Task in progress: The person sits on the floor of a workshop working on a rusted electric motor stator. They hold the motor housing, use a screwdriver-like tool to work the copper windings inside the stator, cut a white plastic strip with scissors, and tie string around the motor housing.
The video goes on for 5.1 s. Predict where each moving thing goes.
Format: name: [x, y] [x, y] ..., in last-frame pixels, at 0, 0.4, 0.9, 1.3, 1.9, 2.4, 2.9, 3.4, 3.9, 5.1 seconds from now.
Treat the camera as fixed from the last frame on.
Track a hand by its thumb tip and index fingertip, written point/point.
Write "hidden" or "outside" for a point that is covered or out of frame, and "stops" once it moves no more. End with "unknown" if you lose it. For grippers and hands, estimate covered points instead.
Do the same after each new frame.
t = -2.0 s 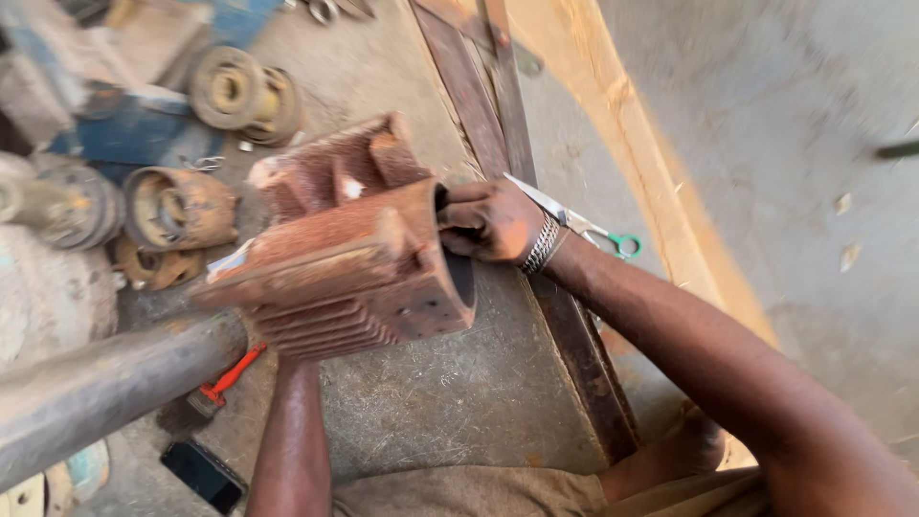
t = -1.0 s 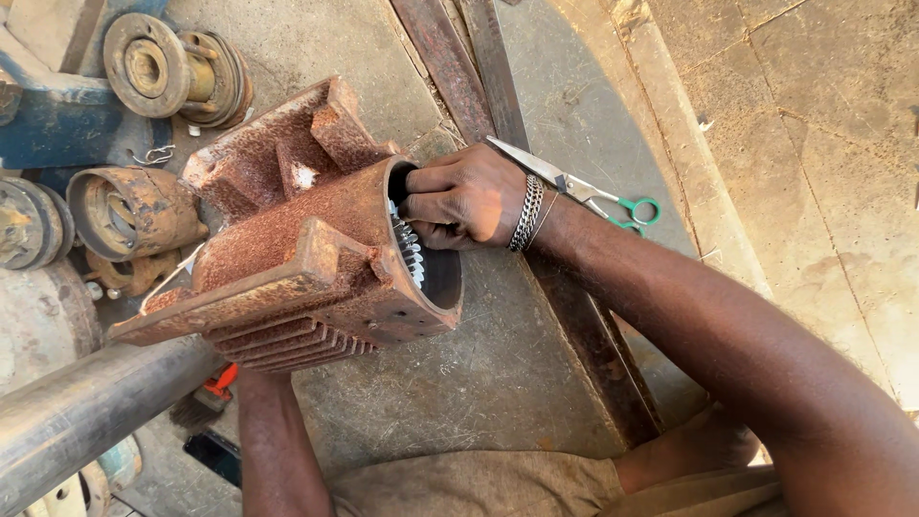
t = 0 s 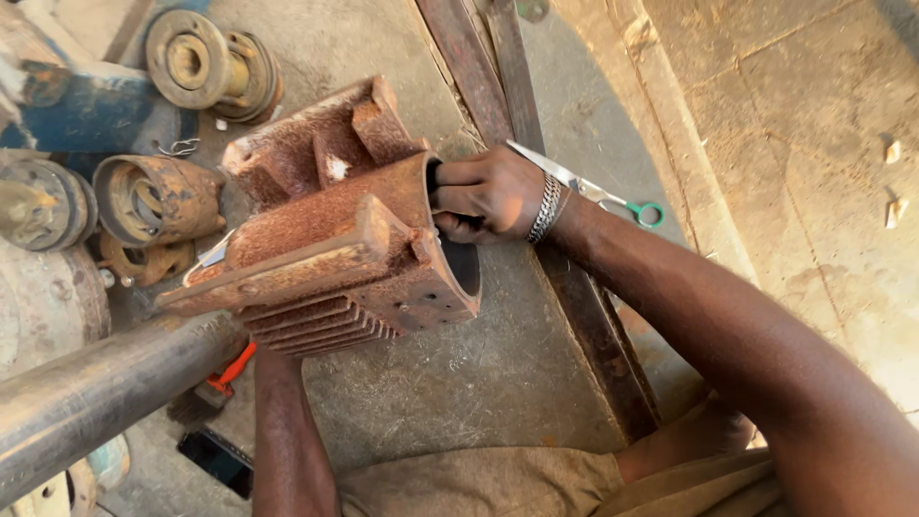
rusty finned motor stator housing: [333, 233] [358, 225] [426, 179] [456, 152] [489, 92] [494, 89] [497, 89] [492, 93] [482, 99] [497, 74]
left hand: [271, 258]/[301, 253] [272, 247]/[305, 240] [284, 205]/[319, 197] [340, 218]/[357, 213] [372, 180]/[374, 171] [372, 172]/[377, 171] [376, 177]/[375, 186] [367, 182]/[372, 195] [372, 194]/[369, 210] [375, 173]/[368, 192]
right hand: [442, 214]/[454, 206] [467, 216]/[447, 197] [481, 147]/[467, 124] [515, 107]/[503, 84] [557, 84]/[548, 68] [564, 89]/[562, 71] [569, 88]/[568, 70] [567, 84]/[567, 66] [554, 86]/[556, 68] [584, 58]/[583, 41]

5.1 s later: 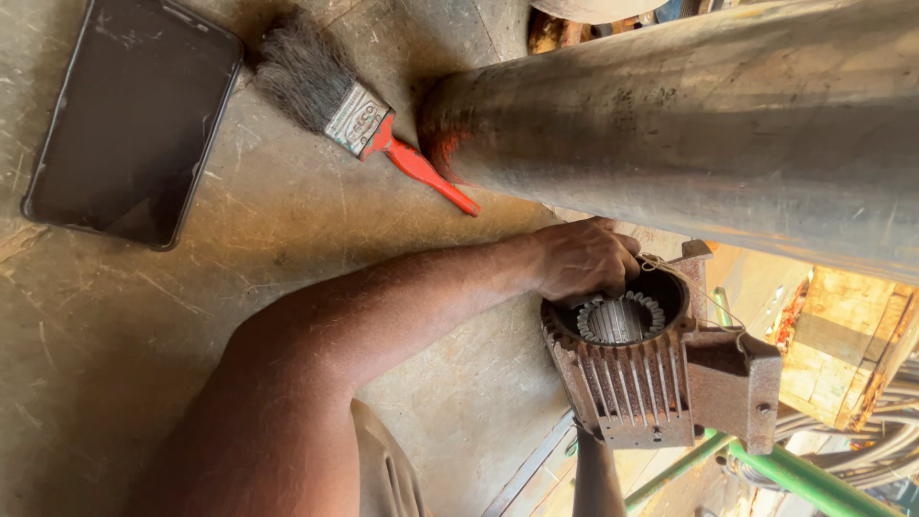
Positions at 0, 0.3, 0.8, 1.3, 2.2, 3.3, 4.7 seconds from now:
rusty finned motor stator housing: [653, 356] [648, 352] [621, 343] [581, 318] [589, 320] [503, 261] [749, 429]
left hand: [616, 302]/[597, 292] [569, 274]/[570, 283] [549, 300]/[556, 283] [527, 272]/[524, 268] [540, 282]/[533, 268] [468, 186]/[462, 192] [610, 412]/[591, 423]
right hand: [619, 365]/[595, 339] [630, 369]/[608, 342] [621, 356]/[596, 324] [617, 343]/[587, 298] [607, 340]/[587, 306] [550, 354]/[555, 358] [575, 487]/[571, 485]

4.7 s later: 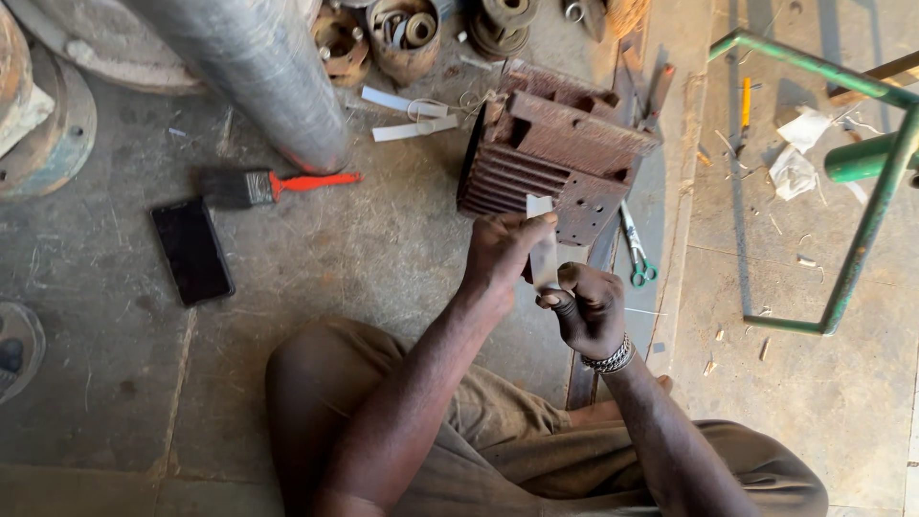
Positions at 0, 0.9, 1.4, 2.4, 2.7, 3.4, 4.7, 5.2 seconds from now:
green-handled scissors: [635, 244] [636, 249] [646, 252] [573, 290] [577, 285] [575, 284] [551, 291] [573, 281]
white plastic strip: [543, 244] [526, 200] [528, 181] [539, 147] [556, 160] [560, 163] [545, 163] [567, 164]
left hand: [551, 221]/[547, 239] [538, 195]/[539, 179] [542, 186]/[533, 159] [553, 207]/[548, 168] [566, 220]/[564, 180] [566, 225]/[566, 183] [550, 231]/[551, 189] [569, 231]/[571, 184]
right hand: [545, 287]/[556, 290] [642, 274]/[649, 265] [638, 282]/[658, 273] [561, 358]/[560, 319] [562, 351]/[564, 316] [556, 346]/[559, 314] [538, 342]/[552, 311] [550, 341]/[567, 320]

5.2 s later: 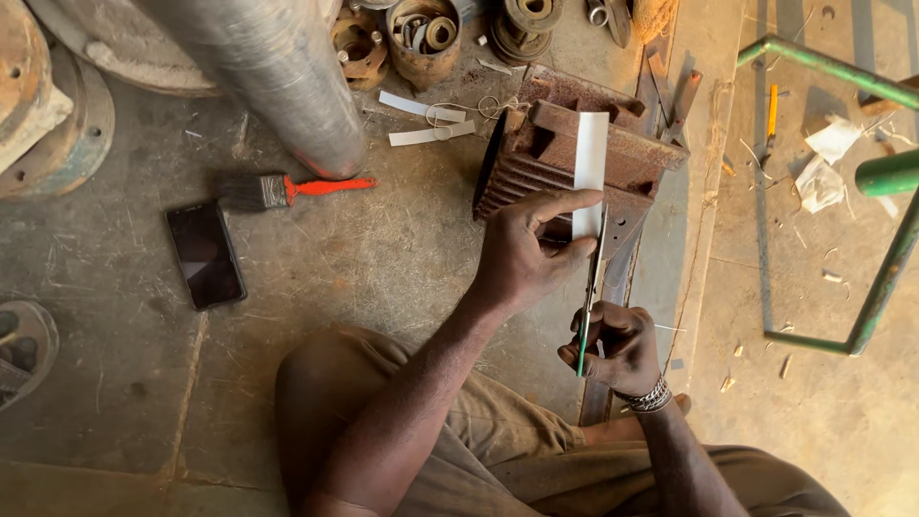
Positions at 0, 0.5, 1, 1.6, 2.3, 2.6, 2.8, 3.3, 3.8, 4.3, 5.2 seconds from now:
green-handled scissors: [590, 294] [602, 291] [599, 285] [611, 280] [617, 282] [616, 281] [636, 275] [646, 269] [648, 276] [668, 243] [668, 243]
white plastic strip: [589, 175] [599, 180] [593, 180] [609, 192] [618, 203] [620, 203] [635, 225] [637, 232] [597, 216] [615, 243] [632, 277]
left hand: [589, 244]/[593, 196] [599, 249]/[605, 198] [601, 249]/[600, 196] [612, 263]/[616, 202] [616, 274]/[624, 215] [618, 273]/[628, 216] [632, 293]/[642, 239] [630, 295]/[641, 246] [589, 257]/[589, 193] [581, 261]/[584, 238] [595, 275]/[610, 259]
right hand: [565, 355]/[582, 334] [576, 353]/[586, 329] [575, 351]/[586, 328] [585, 345]/[595, 320] [592, 338]/[604, 316] [588, 335]/[600, 313] [602, 333]/[612, 309] [611, 327]/[619, 308] [630, 309]/[648, 308] [608, 288]/[628, 258] [643, 277]/[637, 264]

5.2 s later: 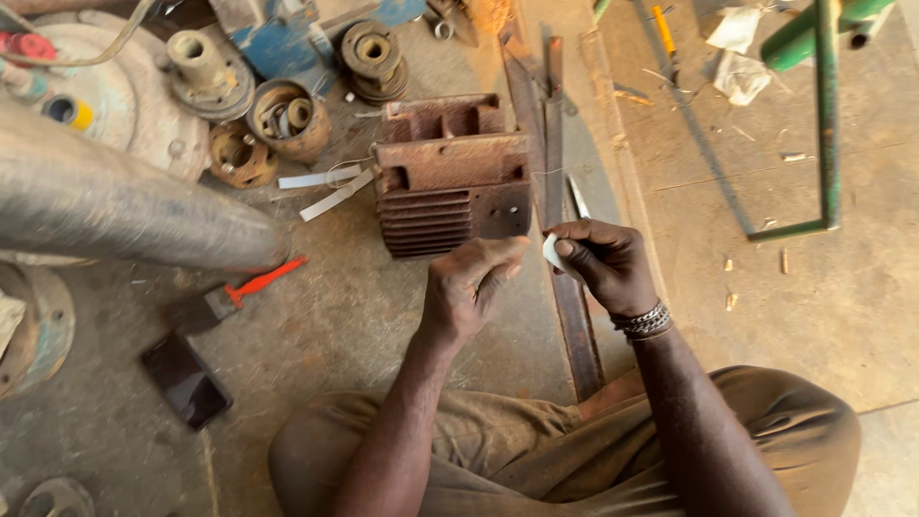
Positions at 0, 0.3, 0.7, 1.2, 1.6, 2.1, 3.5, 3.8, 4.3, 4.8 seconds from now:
rusty finned motor stator housing: [454, 175] [454, 175] [454, 175] [454, 175] [454, 175] [440, 182] [408, 191] [402, 195] [468, 173] [456, 168]
white plastic strip: [550, 251] [531, 273] [537, 281] [533, 278] [552, 194] [488, 213] hidden hidden hidden [481, 206]
left hand: [515, 263]/[519, 245] [521, 286]/[526, 278] [527, 291]/[533, 277] [521, 282]/[525, 278] [481, 247]/[419, 206] [476, 277]/[400, 205] [511, 225]/[518, 212] [508, 226]/[517, 211] [466, 162]/[419, 164] [474, 111]/[421, 122]
right hand: [561, 247]/[553, 237] [540, 270]/[533, 263] [548, 281]/[535, 269] [536, 297]/[532, 268] [532, 201]/[534, 186] [493, 219]/[492, 211] [493, 227]/[491, 217] [500, 219]/[494, 208] [501, 230]/[492, 213] [504, 215]/[491, 202]

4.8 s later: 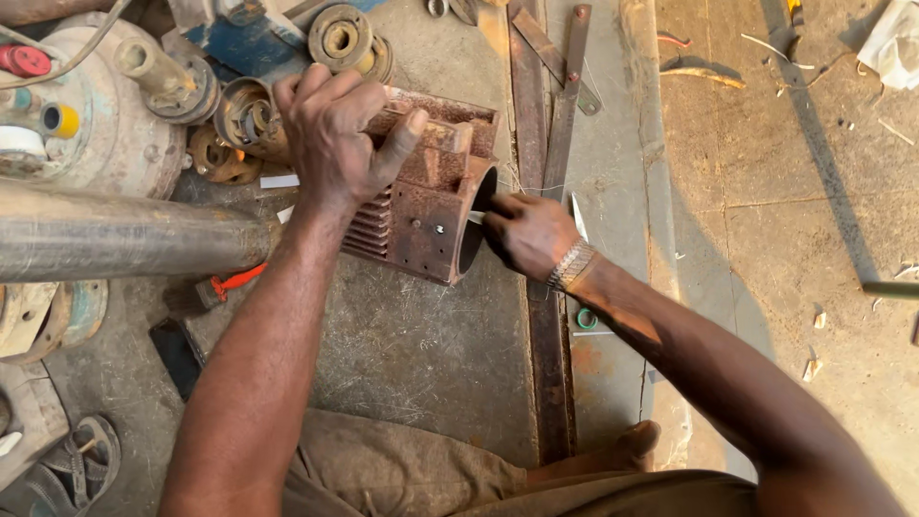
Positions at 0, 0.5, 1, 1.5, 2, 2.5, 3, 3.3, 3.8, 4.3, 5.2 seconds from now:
rusty finned motor stator housing: [416, 184] [414, 184] [416, 187] [415, 188] [419, 188] [415, 187] [393, 181] [419, 176] [391, 175] [408, 169] [391, 154]
left hand: [419, 122]/[375, 129] [423, 123]/[372, 135] [423, 127]/[373, 134] [426, 126]/[375, 133] [425, 129]/[377, 131] [422, 132]/[377, 132] [318, 106]/[322, 94] [304, 227]/[306, 218] [413, 211]/[414, 211] [428, 217]/[418, 210] [329, 207]/[350, 186]
right hand: [500, 230]/[489, 212] [487, 227]/[489, 220] [491, 235]/[485, 219] [506, 234]/[476, 221] [508, 255]/[467, 228] [512, 253]/[472, 223] [383, 138]/[392, 67] [384, 117]/[400, 66] [311, 118]/[319, 54] [333, 110]/[349, 55] [579, 155]/[624, 114]

